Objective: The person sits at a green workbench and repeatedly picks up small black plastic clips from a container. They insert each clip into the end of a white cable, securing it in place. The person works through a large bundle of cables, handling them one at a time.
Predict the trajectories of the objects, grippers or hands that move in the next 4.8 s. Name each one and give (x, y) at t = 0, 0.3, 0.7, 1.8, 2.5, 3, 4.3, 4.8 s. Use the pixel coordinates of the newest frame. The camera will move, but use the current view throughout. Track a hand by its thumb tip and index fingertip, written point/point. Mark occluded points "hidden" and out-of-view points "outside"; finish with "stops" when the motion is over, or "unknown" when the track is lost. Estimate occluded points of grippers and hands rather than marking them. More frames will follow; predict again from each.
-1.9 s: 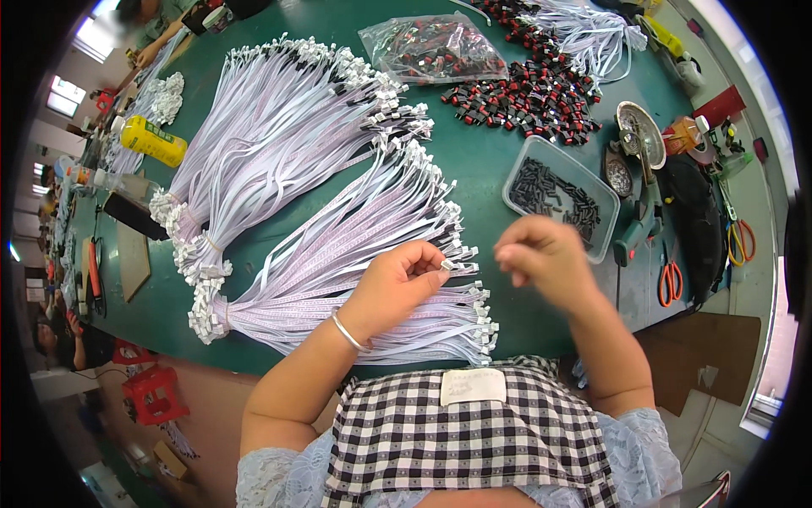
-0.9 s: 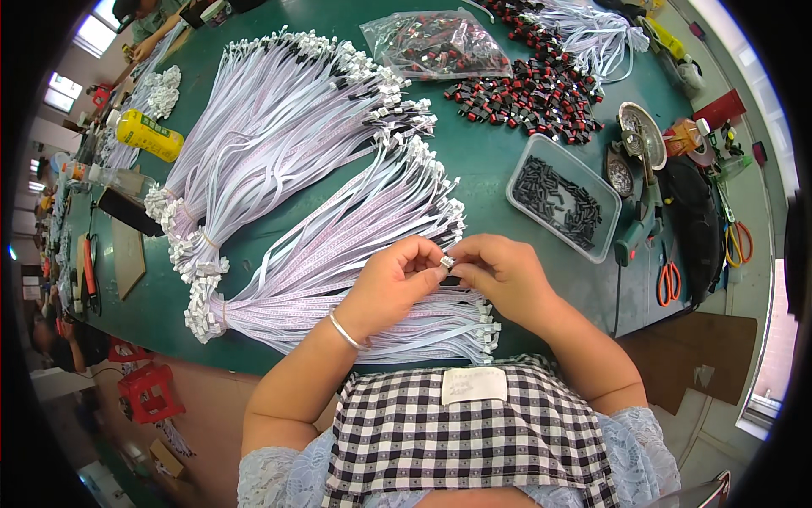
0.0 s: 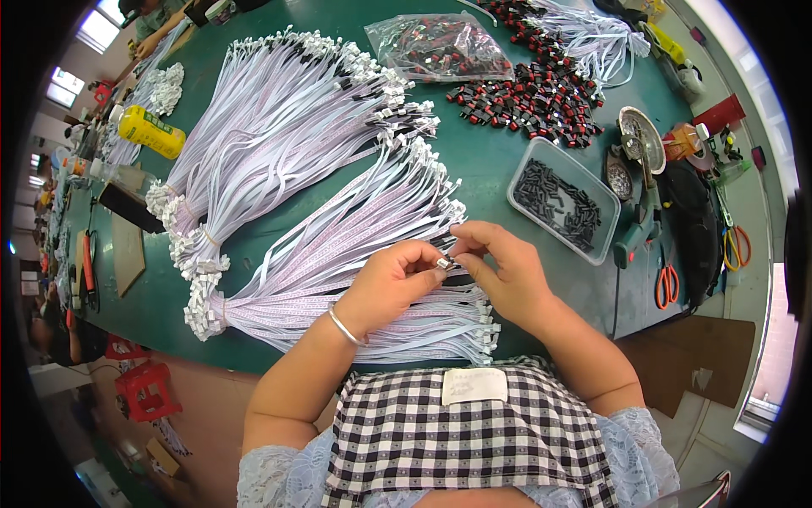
right hand: (459, 260)/(454, 228) (456, 262)/(452, 230) (453, 266)/(441, 236) (458, 276)/(463, 272) (469, 273)/(473, 272) (560, 217)/(558, 202) (528, 345)/(527, 337) (501, 341)/(496, 338)

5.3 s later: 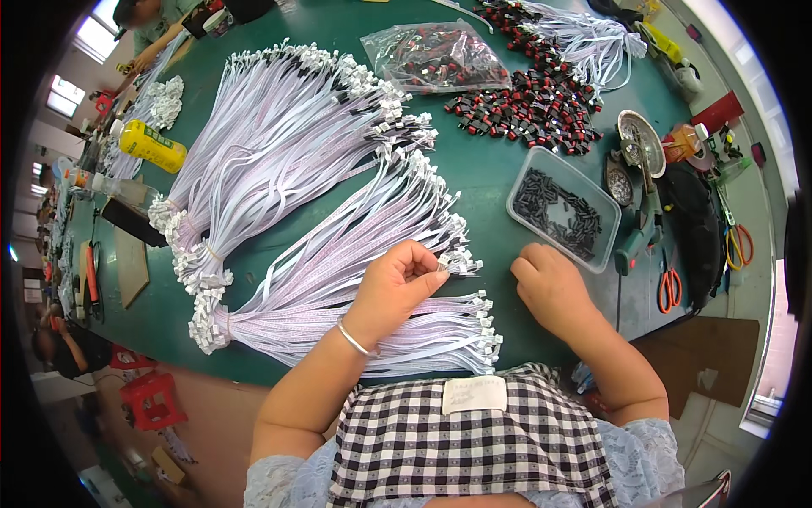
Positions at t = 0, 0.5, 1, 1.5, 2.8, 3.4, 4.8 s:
small black clip: hidden (482, 265) (459, 251) (458, 252) (453, 253) (451, 256) hidden
right hand: (525, 275)/(520, 267) (487, 262)/(486, 258) (465, 253)/(466, 244) (462, 255)/(463, 246) (466, 259)/(460, 249) (462, 260)/(454, 252) (506, 252)/(502, 223)

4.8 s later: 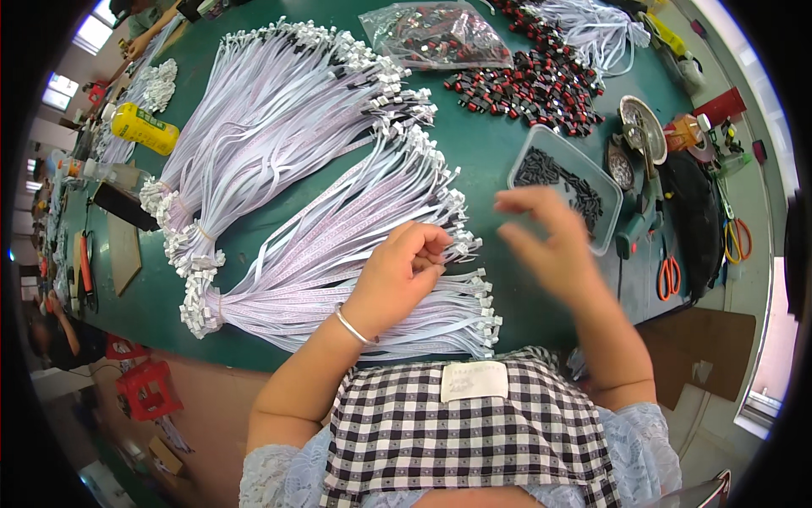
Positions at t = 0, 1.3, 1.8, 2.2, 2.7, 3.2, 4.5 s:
white flat cable: hidden hidden (470, 280) (457, 274) (448, 267) stops
small black clip: hidden hidden hidden hidden (456, 254) (476, 268) (470, 270)
left hand: (435, 270)/(443, 240) (446, 283)/(449, 278) (456, 289)/(462, 279) (450, 285)/(452, 279) (454, 284)/(454, 279) (453, 281)/(455, 273) (449, 282)/(452, 271)
right hand: (506, 231)/(502, 200) (527, 272)/(522, 261) (526, 277)/(513, 260) (523, 265)/(519, 255) (466, 257)/(461, 249) (480, 274)/(482, 267) (476, 277)/(480, 269)

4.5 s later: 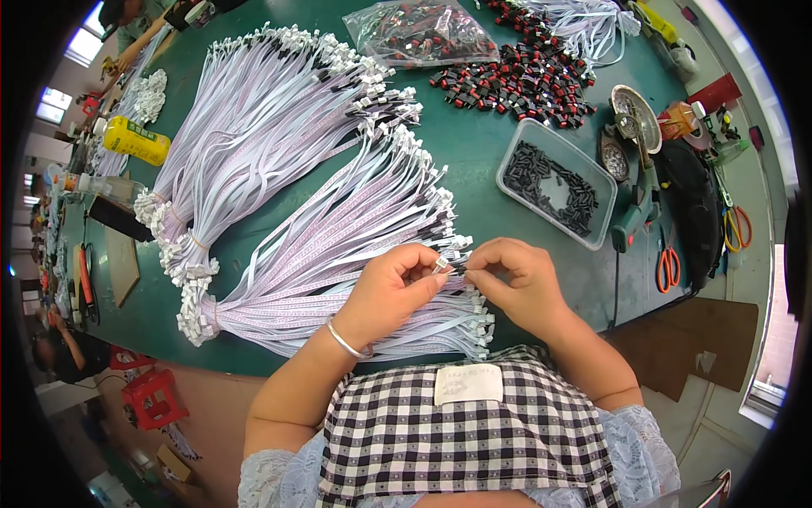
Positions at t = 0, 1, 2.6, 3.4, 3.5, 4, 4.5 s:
bundle of white flat cables: (341, 259) (341, 259) (345, 244) (332, 239) (329, 246) (325, 251) (332, 251)
left hand: (442, 282)/(445, 271) (441, 284)/(443, 274) (355, 240)/(348, 196) (402, 291)/(391, 271) (407, 312)/(394, 299) (421, 252)/(426, 243) (421, 245)/(424, 236)
right hand: (469, 276)/(472, 268) (469, 277)/(467, 269) (450, 283)/(433, 271) (459, 309)/(463, 274) (464, 342)/(468, 314) (464, 347)/(464, 316) (556, 198)/(551, 183)

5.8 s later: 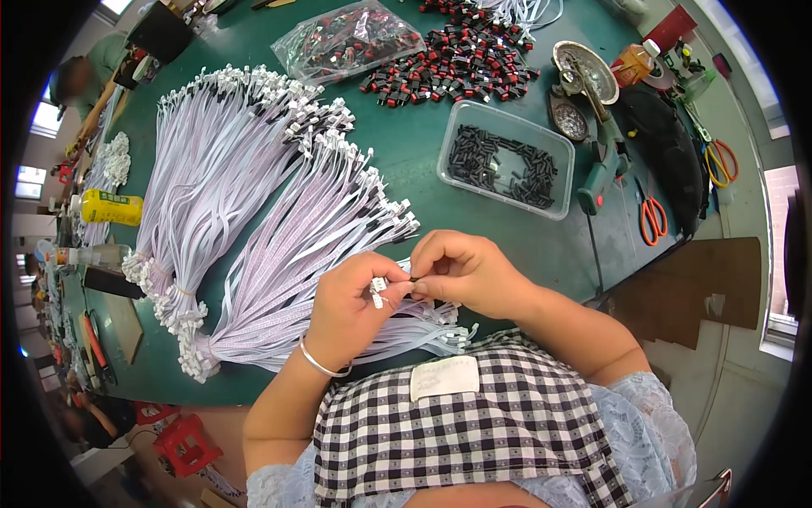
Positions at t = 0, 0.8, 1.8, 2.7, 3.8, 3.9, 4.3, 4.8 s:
white flat cable: (379, 286) (420, 259) (404, 249) (404, 250) (357, 219) (375, 216) (410, 220) (396, 216)
small black clip: (414, 279) (447, 256) (421, 252) (418, 255) hidden hidden hidden hidden
left hand: (408, 289)/(399, 281) (415, 277)/(418, 263) (405, 261)/(405, 257) (403, 262)/(403, 254) (356, 233)/(358, 215) (366, 233)/(369, 217) (401, 238)/(398, 226) (397, 234)/(398, 230)
right hand: (418, 287)/(418, 280) (461, 256)/(451, 252) (429, 257)/(424, 248) (426, 257)/(422, 250) (404, 245)/(386, 210) (409, 250)/(392, 224) (417, 237)/(422, 217) (471, 173)/(467, 164)

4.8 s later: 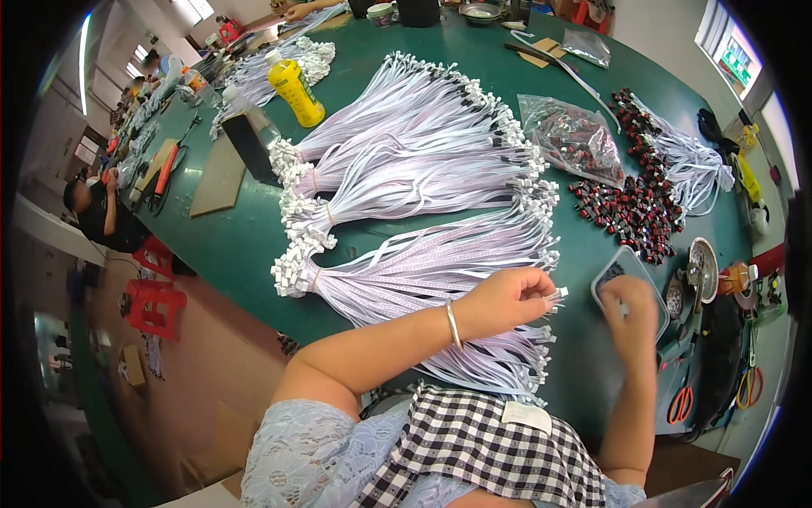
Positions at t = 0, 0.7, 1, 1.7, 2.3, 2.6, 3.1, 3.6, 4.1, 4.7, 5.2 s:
white flat cable: (556, 295) (543, 308) (544, 308) (542, 312) (541, 312) (542, 314) (545, 316) (540, 319) hidden hidden hidden
left hand: (550, 307)/(549, 305) (538, 318)/(540, 313) (539, 317)/(541, 315) (536, 322)/(540, 316) (537, 323)/(541, 316) (536, 326)/(540, 317) (533, 328)/(536, 319) (516, 326)/(528, 311) (525, 286)/(527, 281) (507, 332)/(514, 327) (512, 329)/(518, 322)
right hand: (608, 298)/(610, 291) (622, 299)/(626, 294) (625, 301)/(625, 294) (566, 326)/(563, 316) (560, 326)/(563, 315) (556, 325)/(559, 313) (554, 325)/(557, 315) (540, 326)/(556, 291) (627, 308)/(630, 294) (631, 325)/(628, 323) (634, 323)/(634, 318)

